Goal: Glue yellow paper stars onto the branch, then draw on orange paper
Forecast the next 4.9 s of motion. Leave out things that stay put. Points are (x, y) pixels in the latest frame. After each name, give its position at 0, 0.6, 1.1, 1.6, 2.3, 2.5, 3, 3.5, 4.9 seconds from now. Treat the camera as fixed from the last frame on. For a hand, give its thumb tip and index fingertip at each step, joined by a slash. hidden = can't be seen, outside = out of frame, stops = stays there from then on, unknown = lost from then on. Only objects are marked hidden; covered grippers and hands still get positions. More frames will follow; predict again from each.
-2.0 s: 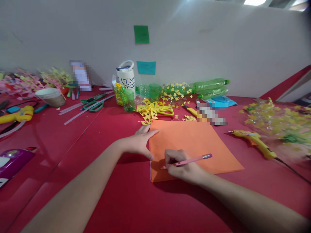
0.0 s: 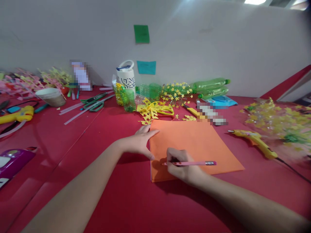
pink pencil: (190, 164) (187, 170) (185, 173) (185, 168) (185, 158) (184, 165) (181, 124) (177, 127) (177, 126)
stack of orange paper: (191, 148) (191, 148) (191, 148) (191, 148) (191, 149) (191, 153) (187, 154) (190, 153) (190, 152)
right hand: (169, 165)/(172, 165) (169, 169)/(168, 172) (166, 172)/(165, 175) (166, 170)/(167, 171) (170, 146)/(166, 142) (168, 150)/(166, 146) (168, 131)/(168, 128) (164, 129)/(164, 127) (164, 128)/(165, 130)

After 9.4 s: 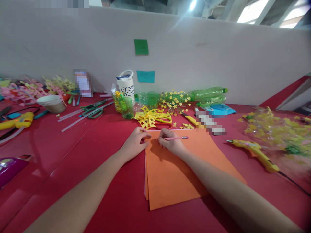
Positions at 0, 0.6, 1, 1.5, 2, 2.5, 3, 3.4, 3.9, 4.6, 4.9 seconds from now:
pink pencil: (173, 138) (174, 136) (173, 136) (180, 127) (177, 142) (178, 142) (177, 142) (176, 142) (176, 141) (178, 141) (179, 140)
right hand: (160, 140)/(162, 140) (160, 138)/(162, 138) (160, 138)/(161, 138) (166, 127)/(166, 125) (163, 145)/(163, 143) (164, 144)/(165, 144) (162, 144)/(163, 145) (162, 144)/(163, 146) (163, 142)/(164, 143) (165, 143)/(165, 144) (165, 144)/(166, 145)

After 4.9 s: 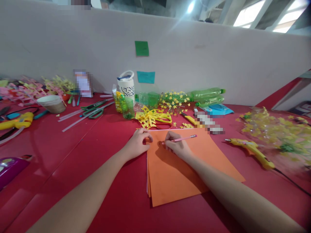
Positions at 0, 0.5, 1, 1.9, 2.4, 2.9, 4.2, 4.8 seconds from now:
pink pencil: (179, 139) (179, 140) (175, 142) (178, 141) (179, 141) (177, 144) (180, 145) (181, 148)
right hand: (166, 143)/(167, 144) (165, 143)/(166, 144) (163, 144)/(163, 145) (166, 143)/(167, 144) (166, 143)/(167, 144) (164, 145)/(165, 146) (166, 149)/(165, 148) (165, 149)/(166, 150)

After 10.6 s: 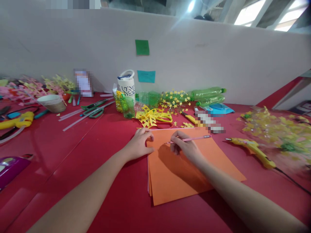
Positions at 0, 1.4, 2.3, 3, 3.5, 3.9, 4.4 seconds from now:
pink pencil: (188, 140) (184, 153) (184, 152) (186, 150) (185, 153) (182, 156) (185, 155)
right hand: (172, 138)/(173, 142) (167, 157)/(169, 157) (168, 152)/(169, 153) (169, 154)/(172, 155) (168, 155)/(170, 156) (165, 155)/(167, 157) (168, 154)/(169, 156)

